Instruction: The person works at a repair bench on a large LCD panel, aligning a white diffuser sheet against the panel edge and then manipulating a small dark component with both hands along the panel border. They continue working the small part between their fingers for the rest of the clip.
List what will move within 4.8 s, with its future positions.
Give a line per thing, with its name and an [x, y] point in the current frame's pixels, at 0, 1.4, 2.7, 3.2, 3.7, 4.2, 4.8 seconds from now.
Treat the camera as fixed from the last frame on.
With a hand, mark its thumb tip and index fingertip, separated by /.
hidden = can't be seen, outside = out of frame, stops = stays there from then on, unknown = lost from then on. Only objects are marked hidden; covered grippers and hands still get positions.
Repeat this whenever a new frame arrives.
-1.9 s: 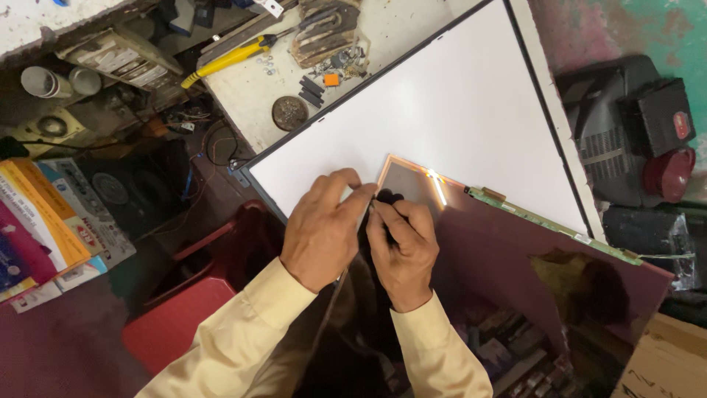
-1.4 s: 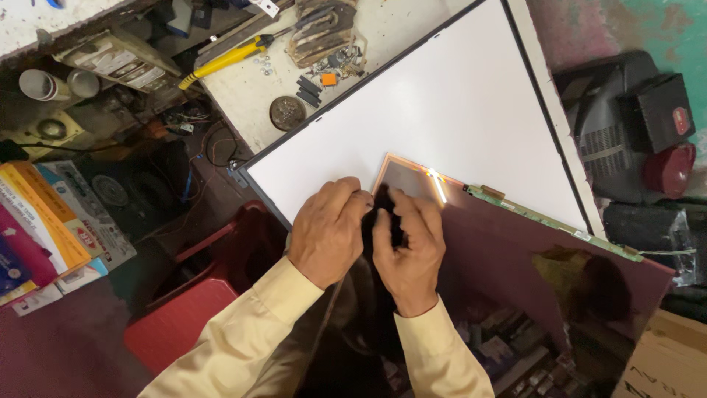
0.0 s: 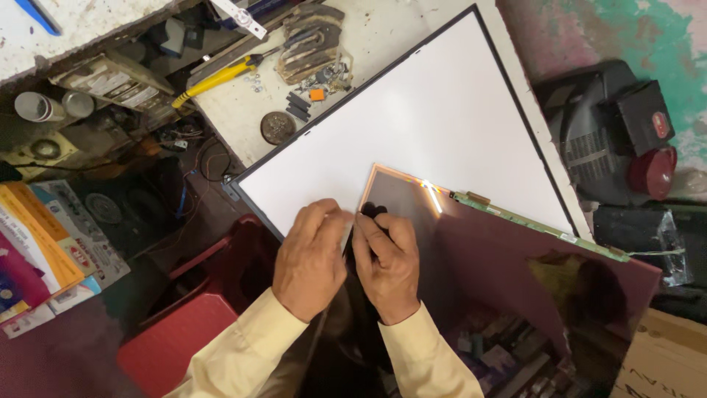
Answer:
thin dark strip of edge tape: [357, 216] [354, 243] [348, 252] [342, 255] hidden hidden hidden
left hand: [335, 241]/[348, 212] [346, 247]/[354, 229] [332, 266]/[344, 246] [328, 262]/[338, 246] [250, 276]/[241, 288] [279, 272]/[279, 256] [303, 265]/[289, 244]
right hand: [358, 229]/[359, 214] [353, 256]/[358, 245] [355, 254]/[359, 230] [346, 265]/[348, 252] [338, 277]/[342, 269] [356, 243]/[354, 227] [355, 237]/[358, 227]

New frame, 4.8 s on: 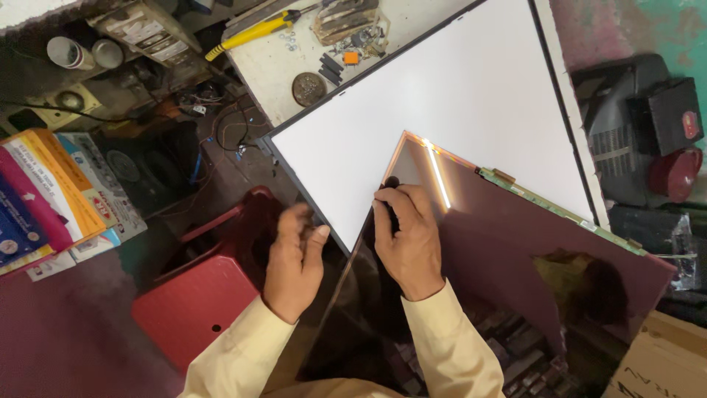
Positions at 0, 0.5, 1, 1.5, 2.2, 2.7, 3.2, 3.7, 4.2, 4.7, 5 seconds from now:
left hand: [323, 228]/[310, 206] [329, 227]/[323, 215] [331, 227]/[322, 211] [331, 226]/[322, 211] [333, 227]/[323, 212] [332, 228]/[323, 211] [333, 226]/[322, 209] [349, 225]/[355, 202] [373, 214]/[378, 206] [365, 211]/[367, 203] [352, 219]/[369, 189]
right hand: [377, 204]/[381, 194] [382, 206]/[384, 198] [379, 203]/[381, 194] [389, 204]/[391, 195] [383, 203]/[382, 195] [385, 203]/[389, 193] [381, 201]/[386, 202] [380, 206]/[388, 202] [382, 213]/[390, 207] [377, 215]/[378, 198] [375, 215]/[381, 206]

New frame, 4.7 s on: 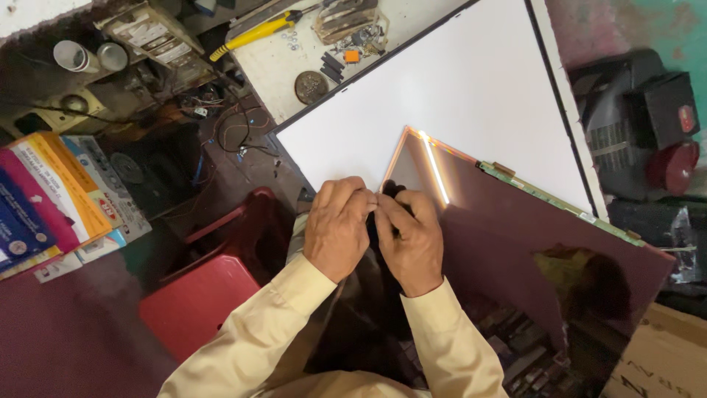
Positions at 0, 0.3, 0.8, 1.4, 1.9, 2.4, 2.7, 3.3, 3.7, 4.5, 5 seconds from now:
left hand: [367, 205]/[370, 197] [355, 214]/[372, 184] [368, 217]/[370, 210] [277, 220]/[260, 227] [328, 234]/[321, 220] [341, 235]/[341, 230] [351, 247]/[350, 241] stops
right hand: [379, 209]/[380, 192] [377, 209]/[383, 200] [388, 218]/[396, 197] [379, 210]/[383, 197] [377, 208]/[380, 199] [381, 212]/[384, 198] [381, 211]/[380, 198] [382, 208]/[382, 199] [383, 208]/[379, 197] [382, 206]/[386, 196] [383, 201]/[388, 204]

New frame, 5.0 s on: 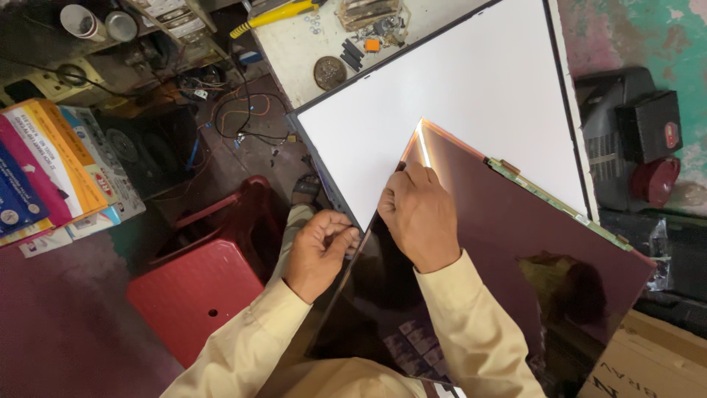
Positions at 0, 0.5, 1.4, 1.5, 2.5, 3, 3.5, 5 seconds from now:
thin dark strip of edge tape: hidden hidden [392, 195] [392, 195] [386, 200] [381, 204] [379, 206] [378, 219]
left hand: [353, 232]/[354, 227] [355, 232]/[353, 226] [390, 200]/[388, 199] [386, 202]/[388, 197] [376, 207]/[385, 193] [369, 210]/[374, 205] [369, 212]/[373, 201] [369, 224]/[379, 208]
right hand: [392, 190]/[397, 193] [390, 195]/[397, 193] [394, 202]/[403, 197] [393, 203]/[403, 197] [384, 208]/[390, 201] [386, 211]/[393, 192] [378, 215]/[385, 201] [379, 225]/[385, 218]

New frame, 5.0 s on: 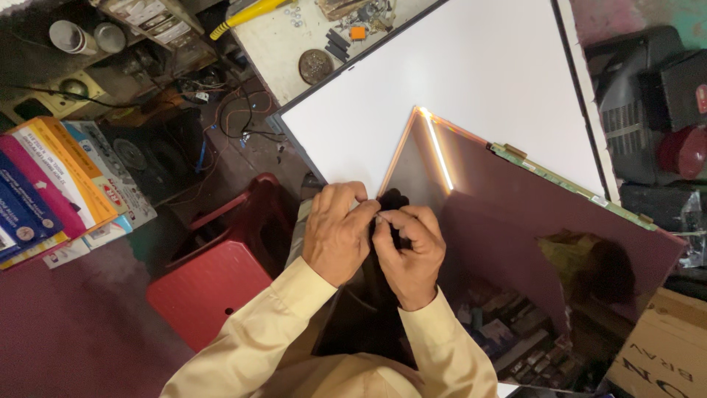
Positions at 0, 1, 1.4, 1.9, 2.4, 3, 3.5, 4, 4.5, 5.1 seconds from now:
thin dark strip of edge tape: [377, 213] [370, 230] [387, 217] hidden hidden [379, 207] [388, 204] hidden hidden hidden
left hand: [368, 219]/[377, 203] [368, 235]/[375, 213] [366, 219]/[377, 201] [283, 205]/[285, 197] [296, 214]/[297, 196] [364, 232]/[366, 211] [371, 213]/[380, 200] [283, 215]/[284, 205] [337, 243]/[337, 233] [348, 248]/[352, 236]
right hand: [379, 220]/[384, 212] [369, 241]/[374, 233] [397, 232]/[398, 223] [310, 283]/[319, 279] [382, 228]/[384, 217] [389, 225]/[391, 216] [399, 213]/[402, 208] [376, 215]/[378, 203] [382, 213]/[383, 204] [381, 215]/[384, 205]

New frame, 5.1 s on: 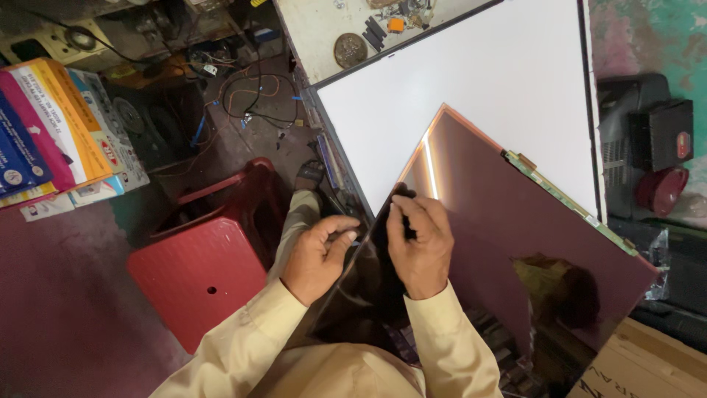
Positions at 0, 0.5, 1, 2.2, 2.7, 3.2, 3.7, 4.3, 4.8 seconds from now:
thin dark strip of edge tape: hidden hidden [387, 204] [324, 230] hidden hidden hidden hidden hidden
left hand: [351, 237]/[356, 226] [350, 236]/[354, 224] [364, 228]/[382, 202] [314, 209]/[309, 204] [324, 217]/[323, 206] [367, 239]/[367, 232] stops
right hand: [393, 207]/[398, 196] [392, 200]/[396, 198] [391, 207]/[399, 203] [335, 248]/[336, 244] [376, 216]/[376, 210] [389, 206]/[392, 199] [397, 208]/[401, 195] [388, 209]/[391, 201] [392, 206]/[392, 199]

